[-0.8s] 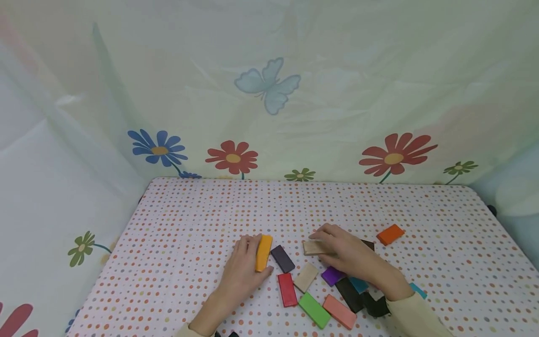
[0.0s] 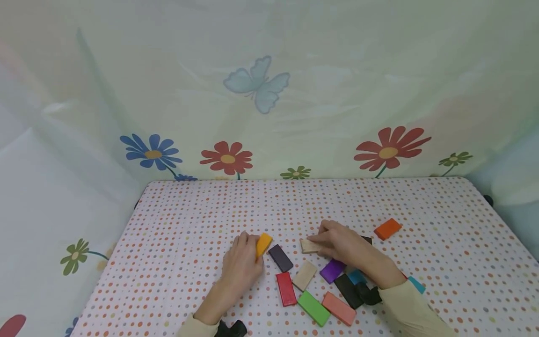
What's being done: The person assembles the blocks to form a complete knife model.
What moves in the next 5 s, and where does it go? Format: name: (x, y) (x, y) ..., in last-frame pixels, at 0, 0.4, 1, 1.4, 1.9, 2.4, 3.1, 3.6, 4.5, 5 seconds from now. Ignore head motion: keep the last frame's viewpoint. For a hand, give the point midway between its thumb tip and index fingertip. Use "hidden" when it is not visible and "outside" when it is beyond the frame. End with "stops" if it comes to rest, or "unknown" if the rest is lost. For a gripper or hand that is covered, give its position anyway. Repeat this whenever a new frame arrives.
yellow block: (261, 247) (260, 223) (266, 215) stops
long plain wooden block: (317, 245) (316, 245) (315, 247) (316, 246) (302, 218) (292, 213) (290, 213) (295, 213) stops
dark purplish-gray block: (280, 258) (280, 258) (280, 258) (280, 258) (280, 258) (280, 258) (280, 258) (277, 254) (280, 257) (311, 232)
left hand: (270, 248) (269, 224) (277, 215) stops
right hand: (325, 246) (325, 246) (325, 247) (325, 248) (312, 219) (301, 216) (297, 216) (279, 252) (289, 259) (318, 233)

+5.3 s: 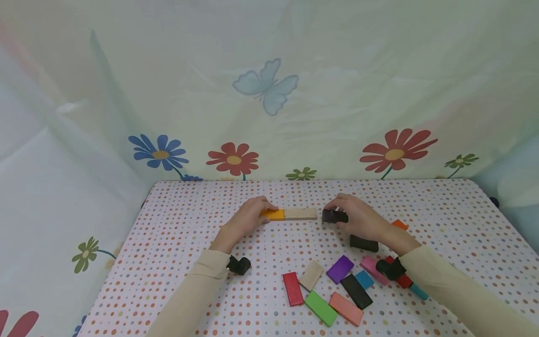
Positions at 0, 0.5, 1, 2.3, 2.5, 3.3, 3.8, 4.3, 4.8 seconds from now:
short plain wooden block: (311, 275) (311, 275) (311, 275) (311, 277) (311, 277) (323, 260) (356, 217) (352, 215) (351, 213)
right hand: (342, 219) (337, 213) (335, 214) (324, 274) (322, 278) (333, 264) (365, 220) (362, 217) (359, 214)

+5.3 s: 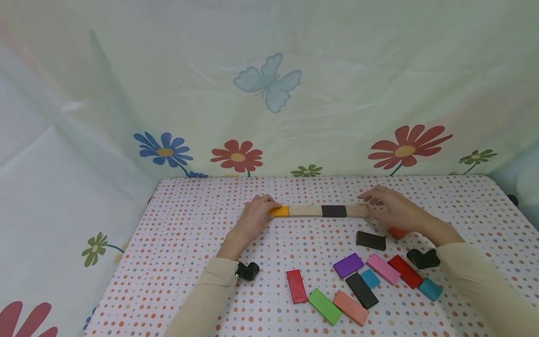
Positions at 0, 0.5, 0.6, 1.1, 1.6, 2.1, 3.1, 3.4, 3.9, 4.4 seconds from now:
orange block: (398, 232) (402, 230) (402, 229) (403, 229) (402, 227) (388, 214) stops
right hand: (375, 207) (405, 235) (407, 236) (409, 234) (407, 230) (394, 215) (390, 216) (389, 214) (376, 238) (374, 242)

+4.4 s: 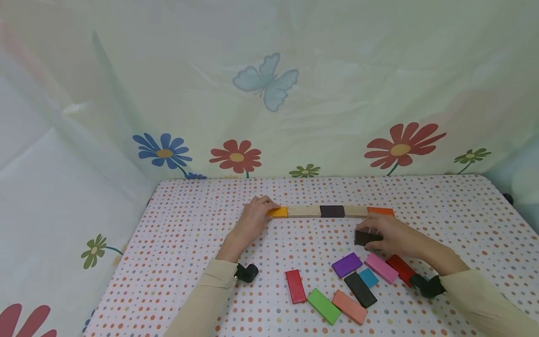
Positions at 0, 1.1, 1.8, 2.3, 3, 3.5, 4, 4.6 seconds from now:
dark brown block: (369, 239) (357, 210) (337, 218) stops
right hand: (372, 242) (362, 213) (343, 221) (342, 223) (341, 223) (341, 260) (348, 274) (351, 263)

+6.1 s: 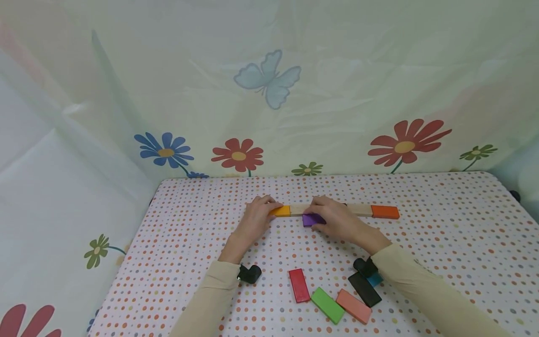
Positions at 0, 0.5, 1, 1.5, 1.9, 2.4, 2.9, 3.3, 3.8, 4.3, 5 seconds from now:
black block: (365, 289) (365, 289) (365, 289) (365, 289) (364, 289) (352, 275) (346, 271) (344, 260) (341, 226) stops
right hand: (321, 222) (321, 221) (322, 220) (348, 261) (371, 298) (360, 286) (355, 277) (350, 266) (349, 230) stops

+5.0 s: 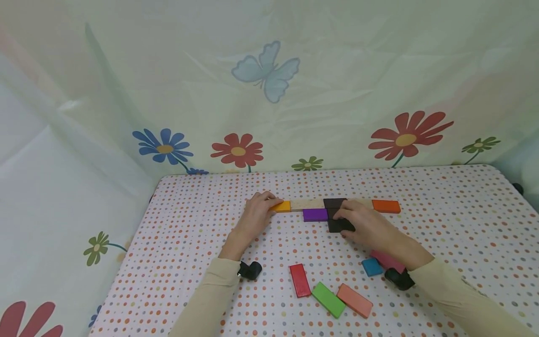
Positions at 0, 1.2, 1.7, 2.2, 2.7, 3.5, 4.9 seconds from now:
red block: (300, 280) (301, 287) (300, 281) (311, 237) (313, 222) (315, 225) (316, 226)
right hand: (350, 228) (311, 284) (310, 282) (318, 240) (321, 224) (324, 228) (354, 299)

